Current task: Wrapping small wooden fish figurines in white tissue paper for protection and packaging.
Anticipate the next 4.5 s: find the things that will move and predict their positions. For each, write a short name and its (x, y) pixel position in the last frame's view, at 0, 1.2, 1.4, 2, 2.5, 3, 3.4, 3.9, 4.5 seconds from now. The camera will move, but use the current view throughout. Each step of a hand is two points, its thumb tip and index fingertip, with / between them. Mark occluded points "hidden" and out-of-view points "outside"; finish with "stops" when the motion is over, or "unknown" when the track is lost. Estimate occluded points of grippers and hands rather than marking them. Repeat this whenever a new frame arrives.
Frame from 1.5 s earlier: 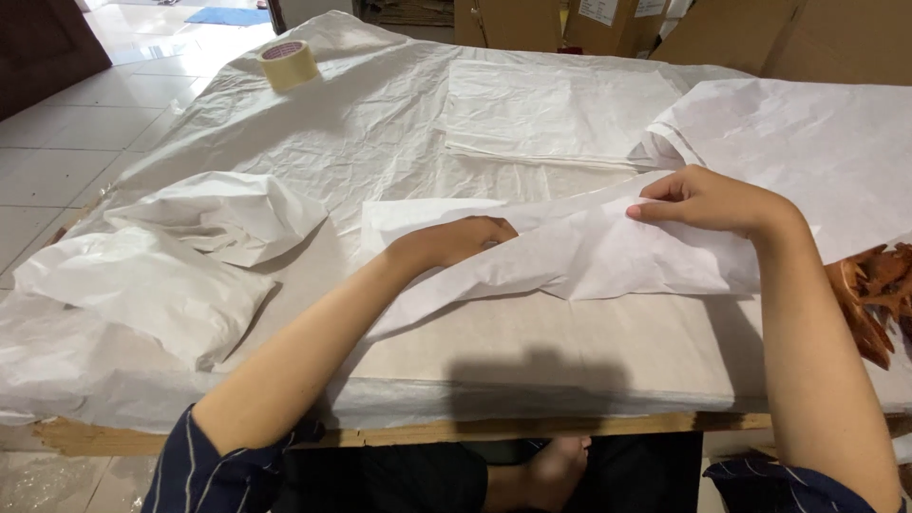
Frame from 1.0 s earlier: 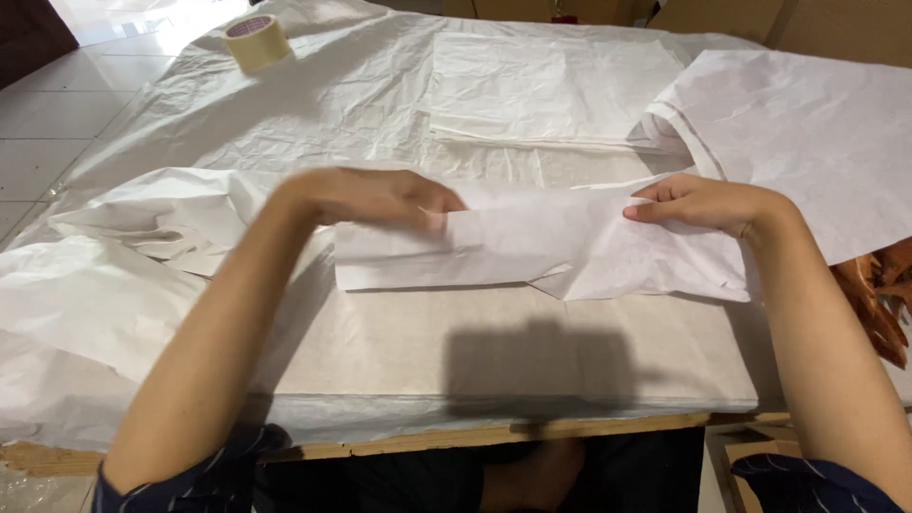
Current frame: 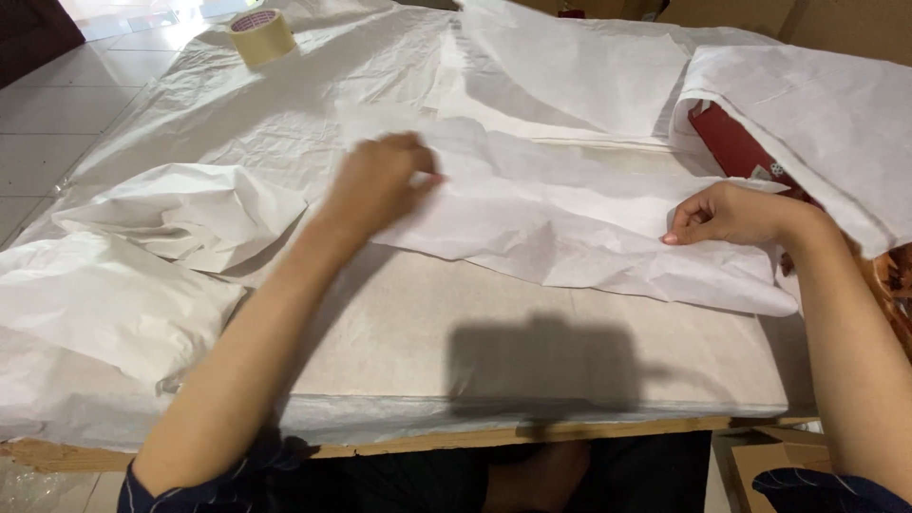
white tissue paper sheet: (556, 225) (561, 238) (560, 238) (552, 239) (542, 234) (534, 232) (544, 223) (557, 226) (562, 250)
left hand: (441, 183)/(430, 181) (525, 244)/(532, 215) (525, 242)/(524, 232) (508, 199)/(505, 226) (529, 219)/(524, 206) (534, 219)/(515, 206) (563, 245)/(552, 237) stops
right hand: (665, 242)/(689, 249) (769, 178)/(770, 216) (756, 211)/(760, 207) (656, 228)/(645, 212) (567, 224)/(568, 207) (549, 234)/(552, 223) (557, 225)/(560, 237) (596, 166)/(608, 163) (597, 263)/(589, 258)

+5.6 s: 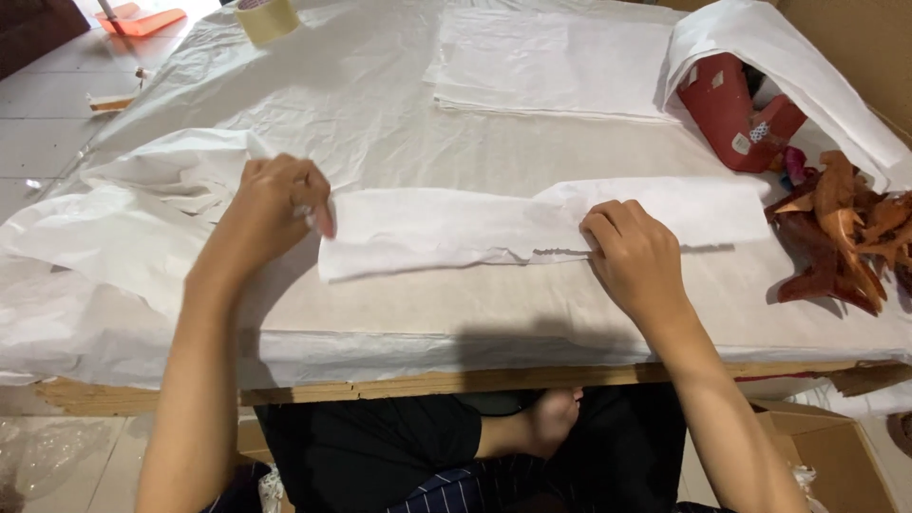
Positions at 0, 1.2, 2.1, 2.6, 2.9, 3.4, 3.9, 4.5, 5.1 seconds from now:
white tissue paper sheet: (542, 224) (521, 218) (519, 218) (511, 224) (524, 219) (533, 200) (536, 203) (540, 212) (542, 217)
left hand: (304, 217)/(330, 237) (543, 203)/(542, 175) (557, 214)/(527, 168) (555, 208)/(525, 161) (544, 234)/(537, 170) (523, 238)/(528, 224) (514, 220)/(529, 177) (516, 224)/(538, 188) (516, 232)/(540, 196)
right hand: (611, 228)/(594, 233) (595, 242)/(604, 243) (677, 153)/(686, 161) (668, 148)/(659, 151) (556, 212)/(566, 177) (570, 204)/(584, 161) (603, 179)/(616, 147) (819, 87)/(827, 92) (800, 97)/(812, 106)

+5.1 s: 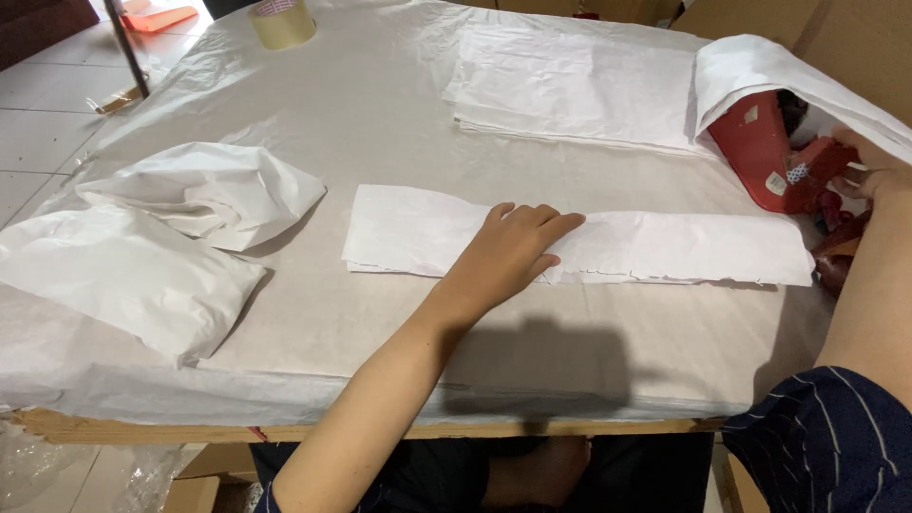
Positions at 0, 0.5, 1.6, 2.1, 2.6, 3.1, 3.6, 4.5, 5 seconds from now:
white tissue paper sheet: (577, 244) (580, 243) (590, 236) (589, 237) (586, 239) (580, 235) (580, 238) (579, 240) (593, 230)
right hand: (826, 130)/(838, 138) (839, 121)/(845, 125) (878, 147)/(851, 150) (852, 132)/(835, 152) (835, 144)/(825, 160) (822, 144)/(820, 151) (821, 149)/(831, 151) (835, 152)/(840, 153) (848, 128)/(815, 146)

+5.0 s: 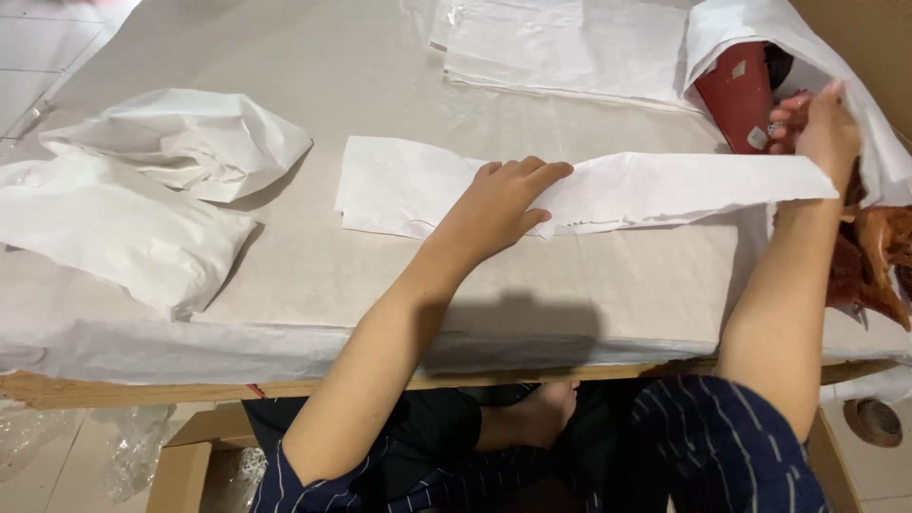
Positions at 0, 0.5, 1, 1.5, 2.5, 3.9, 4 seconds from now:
white tissue paper sheet: (577, 194) (569, 192) (558, 191) (557, 187) (562, 186) (543, 207) (544, 207)
left hand: (538, 214)/(565, 175) (539, 204)/(584, 182) (566, 173)/(565, 161) (555, 158)/(553, 155) (552, 206)/(570, 151) (542, 168)/(546, 147) (544, 170)/(546, 152)
right hand: (823, 91)/(791, 110) (743, 126)/(674, 127) (648, 131)/(535, 139) (592, 159)/(534, 125) (639, 120)/(632, 130) (576, 182)/(585, 101) (588, 189)/(595, 95)

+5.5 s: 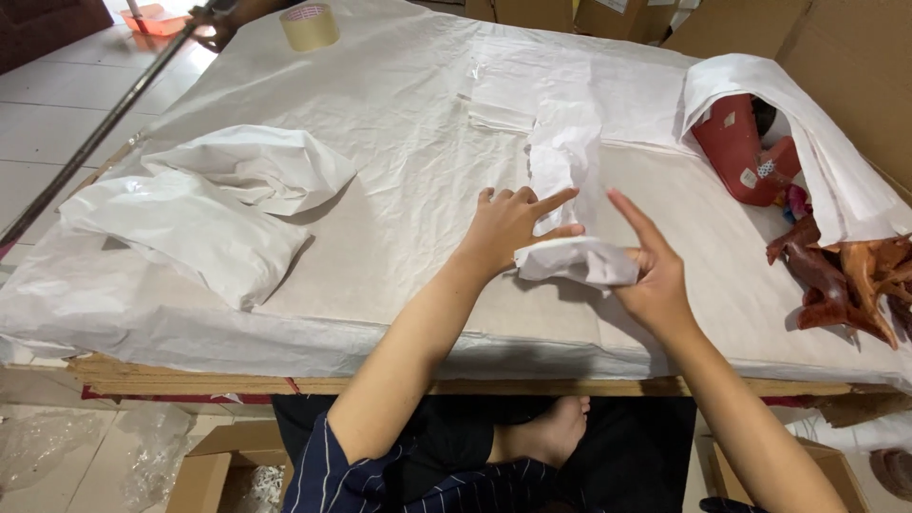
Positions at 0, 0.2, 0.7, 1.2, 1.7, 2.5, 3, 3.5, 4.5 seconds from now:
left hand: (563, 231)/(573, 192) (525, 247)/(570, 198) (556, 239)/(569, 215) (581, 238)/(565, 221) (587, 222)/(568, 220) (550, 211)/(541, 199) (590, 237)/(595, 225) (593, 248)/(600, 237) (596, 254)/(592, 258)
right hand: (593, 280)/(621, 188) (600, 248)/(618, 181) (591, 211)/(630, 168) (582, 224)/(634, 161) (596, 209)/(647, 156) (583, 227)/(617, 188) (616, 196)/(638, 172) (584, 148)/(646, 131) (609, 164)/(643, 106)

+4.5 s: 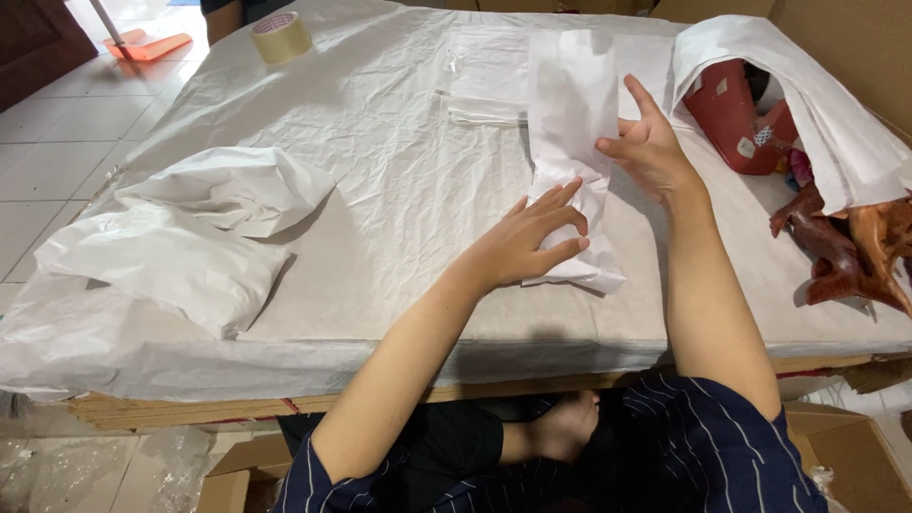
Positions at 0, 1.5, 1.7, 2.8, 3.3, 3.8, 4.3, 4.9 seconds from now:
white tissue paper sheet: (570, 185) (571, 230) (572, 231) (579, 239) stops
left hand: (588, 241)/(586, 244) (554, 230)/(549, 214) (549, 227)/(544, 213) (557, 252)/(561, 229) (571, 297)/(583, 248) (567, 297)/(577, 258) stops
right hand: (597, 143)/(629, 78) (613, 236)/(610, 201) (610, 250)/(611, 204) (616, 303)/(613, 207) (617, 269)/(609, 206) (622, 242)/(619, 231) (597, 261)/(585, 242) (596, 270)/(602, 231)

